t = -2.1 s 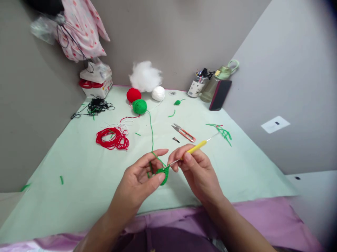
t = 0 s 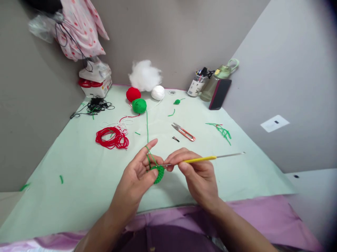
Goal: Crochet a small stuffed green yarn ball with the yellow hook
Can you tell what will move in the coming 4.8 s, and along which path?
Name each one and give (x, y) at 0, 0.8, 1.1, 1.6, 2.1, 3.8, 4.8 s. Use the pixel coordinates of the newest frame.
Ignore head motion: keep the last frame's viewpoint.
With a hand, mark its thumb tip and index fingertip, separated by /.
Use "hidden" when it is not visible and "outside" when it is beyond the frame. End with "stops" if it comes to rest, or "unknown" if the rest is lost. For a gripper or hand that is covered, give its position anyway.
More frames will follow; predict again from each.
yellow crochet hook: (200, 160) (194, 154) (197, 154) (197, 160) (196, 155) (214, 168) (203, 201)
green crocheted piece: (158, 174) (163, 175) (163, 175) (167, 178) (170, 176) (161, 175) (161, 173)
left hand: (161, 164)/(157, 140) (164, 169)/(164, 146) (161, 164)/(166, 149) (167, 172)/(162, 142) (169, 173)/(162, 141) (162, 169)/(161, 148) (163, 170)/(162, 157)
right hand: (179, 162)/(168, 165) (178, 159)/(170, 163) (181, 159)/(172, 161) (179, 166)/(171, 166) (180, 160)/(175, 160) (190, 171)/(178, 174) unknown

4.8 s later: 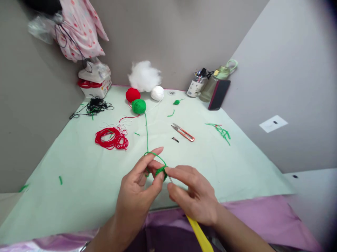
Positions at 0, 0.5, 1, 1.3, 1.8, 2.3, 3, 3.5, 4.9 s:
yellow crochet hook: (203, 201) (197, 218) (206, 161) (208, 160) (200, 188) (204, 157) (205, 159) (204, 158) (206, 160)
green crocheted piece: (161, 173) (162, 181) (161, 181) (159, 185) (163, 177) (163, 175) stops
left hand: (163, 170)/(162, 157) (168, 170)/(165, 147) (166, 174)/(165, 150) (163, 180)/(165, 156) (166, 167)/(163, 146) (165, 166)/(164, 147) (162, 165)/(163, 150) (161, 165)/(164, 152) (160, 163)/(164, 152)

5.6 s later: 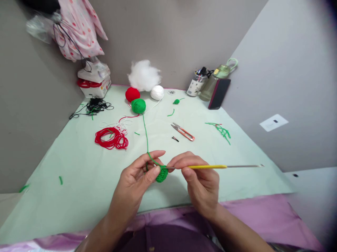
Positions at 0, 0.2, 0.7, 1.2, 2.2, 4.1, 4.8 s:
yellow crochet hook: (207, 167) (203, 168) (205, 158) (194, 160) (189, 118) (166, 133) (166, 133)
green crocheted piece: (162, 174) (164, 176) (156, 176) (167, 177) (170, 148) (157, 144) (150, 129)
left hand: (160, 164)/(162, 154) (165, 168)/(164, 153) (161, 167)/(164, 150) (169, 170)/(165, 151) (179, 140)/(172, 145) (156, 147)/(159, 141) (147, 134)/(153, 127)
right hand: (184, 167)/(173, 168) (178, 169)/(168, 170) (187, 160)/(178, 163) (175, 162)/(167, 164) (176, 116)/(172, 125) unknown

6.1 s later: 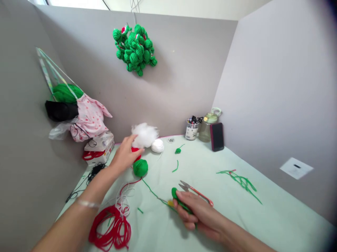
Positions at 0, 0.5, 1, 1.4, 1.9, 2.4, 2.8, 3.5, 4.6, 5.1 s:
green crocheted piece: (176, 195) (162, 240) (162, 240) (162, 240) (162, 240) (162, 240) (162, 240) (162, 240) (165, 190) (167, 188)
large white stuffing pile: (145, 135) (147, 138) (145, 136) (137, 136) (140, 139) (136, 140) (136, 144) (138, 141) stops
small white stuffing tuft: hidden hidden hidden hidden hidden hidden (108, 128) (158, 166) (154, 189) (159, 192)
left hand: (143, 148)/(141, 138) (144, 134)/(141, 131) (144, 140)/(141, 131) (129, 128)/(126, 124) (138, 139)/(136, 135) (132, 128)/(132, 127) (106, 119)/(112, 119) (156, 171)/(158, 166) (167, 193)/(172, 191) (165, 189)/(167, 190)
right hand: (174, 189)/(175, 206) (176, 186)/(170, 174) (147, 139)/(149, 134) (144, 141)/(146, 137) (140, 142)/(137, 130) (136, 141)/(138, 137) (135, 136)/(137, 133) (149, 170)/(149, 168) (171, 192)/(172, 192) (166, 204)/(167, 200)

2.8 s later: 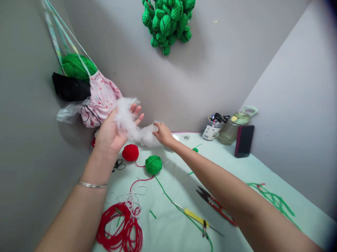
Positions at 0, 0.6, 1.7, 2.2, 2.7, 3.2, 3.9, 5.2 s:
green crocheted piece: outside outside (188, 201) (189, 197) (186, 193) (188, 197) hidden (192, 199)
small white stuffing tuft: (125, 115) (191, 177) (177, 200) (179, 201) (176, 198) (188, 200) (206, 203) (187, 202)
left hand: (124, 104)/(131, 105) (191, 184)/(191, 176) (194, 209)/(201, 206) (188, 200)/(189, 200) (183, 197)/(188, 195) (184, 200)/(193, 199) (214, 218)/(213, 197) (191, 201)/(190, 200)
right hand: (150, 128)/(151, 124) (178, 180)/(177, 176) (208, 216)/(204, 211) (196, 227)/(192, 215) (199, 204)/(201, 213) (197, 202)/(198, 217) (203, 212)/(212, 218) (197, 203)/(212, 220)

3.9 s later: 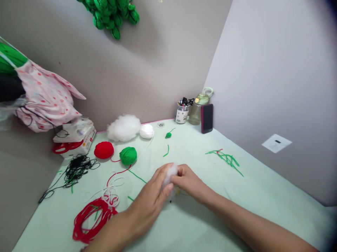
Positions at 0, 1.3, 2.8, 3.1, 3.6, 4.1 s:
green crocheted piece: hidden (162, 175) (164, 171) (162, 171) (161, 173) (167, 170)
small white stuffing tuft: (170, 174) (154, 178) (157, 187) (157, 187) (157, 188) (165, 190)
left hand: (173, 184)/(176, 168) (158, 176)/(156, 176) (162, 177)/(161, 172) (160, 176)/(158, 176) (161, 176)/(158, 174) (166, 175)/(165, 170)
right hand: (169, 182)/(176, 185) (164, 176)/(175, 186) (167, 175)/(174, 183) (167, 176)/(170, 184) (161, 174)/(174, 184) (166, 175)/(176, 181)

